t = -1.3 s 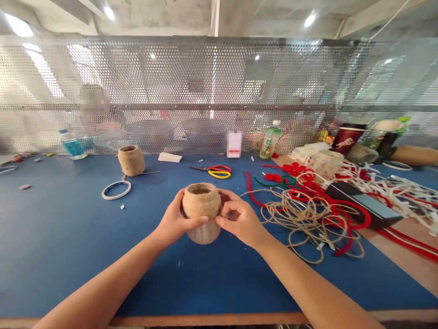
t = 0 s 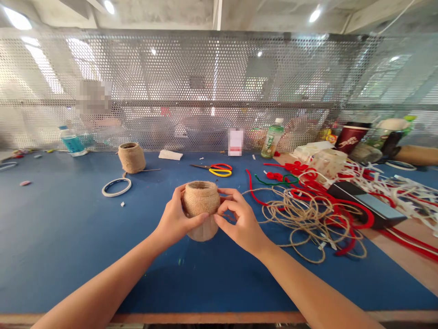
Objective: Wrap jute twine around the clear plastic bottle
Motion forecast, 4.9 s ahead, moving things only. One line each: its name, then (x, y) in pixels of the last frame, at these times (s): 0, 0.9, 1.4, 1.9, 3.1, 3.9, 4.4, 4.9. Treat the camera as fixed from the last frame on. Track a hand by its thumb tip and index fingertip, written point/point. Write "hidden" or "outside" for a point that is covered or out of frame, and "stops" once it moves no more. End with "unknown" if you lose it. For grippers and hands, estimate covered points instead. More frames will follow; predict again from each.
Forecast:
left hand: (207, 213)/(192, 187) (206, 216)/(190, 183) (206, 216)/(189, 184) (206, 215)/(191, 185) (205, 212)/(197, 187) (200, 203)/(194, 184) (208, 215)/(193, 186) (207, 213)/(191, 196)

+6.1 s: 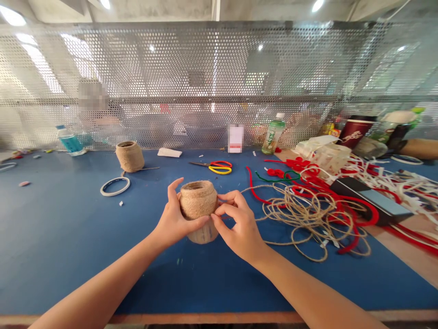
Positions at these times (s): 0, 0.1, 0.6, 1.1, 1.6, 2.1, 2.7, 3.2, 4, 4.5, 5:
left hand: (208, 217)/(184, 180) (208, 216)/(184, 180) (206, 215)/(185, 183) (205, 216)/(185, 185) (203, 218)/(184, 182) (205, 218)/(188, 181) (199, 207)/(190, 182) (205, 214)/(183, 179) stops
right hand: (215, 214)/(215, 220) (215, 214)/(215, 220) (218, 214)/(219, 219) (218, 213)/(219, 219) (213, 214)/(224, 217) (214, 214)/(225, 219) (214, 211)/(217, 216) (214, 212)/(220, 221) (215, 213)/(218, 223) stops

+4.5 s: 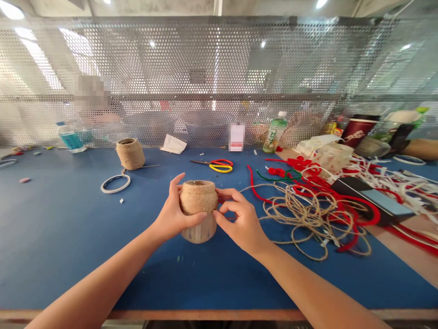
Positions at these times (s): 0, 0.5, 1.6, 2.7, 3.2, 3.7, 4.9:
right hand: (215, 211)/(220, 221) (214, 212)/(218, 220) (219, 213)/(222, 220) (216, 212)/(224, 220) (215, 214)/(223, 222) (217, 215)/(222, 224) (215, 214)/(226, 227)

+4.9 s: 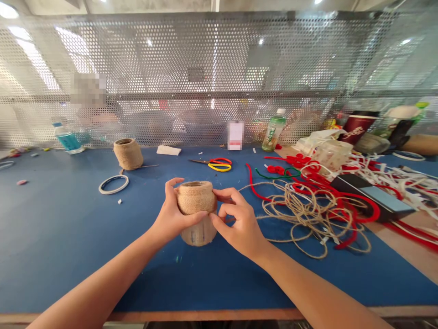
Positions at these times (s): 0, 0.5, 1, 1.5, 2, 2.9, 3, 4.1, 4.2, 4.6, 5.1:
right hand: (213, 214)/(224, 227) (216, 213)/(222, 225) (217, 214)/(224, 226) (217, 215)/(224, 227) (213, 217)/(220, 227) (218, 208)/(219, 216) (217, 207)/(219, 216) (214, 208)/(225, 216) (213, 208)/(224, 216) (212, 208)/(222, 216) (211, 209)/(219, 218)

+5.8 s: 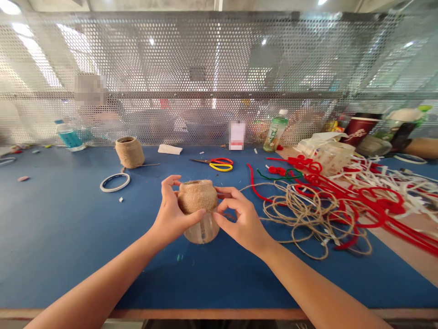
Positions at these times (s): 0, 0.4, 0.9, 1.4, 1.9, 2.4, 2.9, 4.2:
left hand: (204, 210)/(181, 180) (202, 210)/(182, 180) (209, 218)/(185, 182) (206, 215)/(183, 181) (203, 215)/(183, 181) (203, 215)/(183, 181) (203, 215)/(182, 182) (208, 215)/(182, 167)

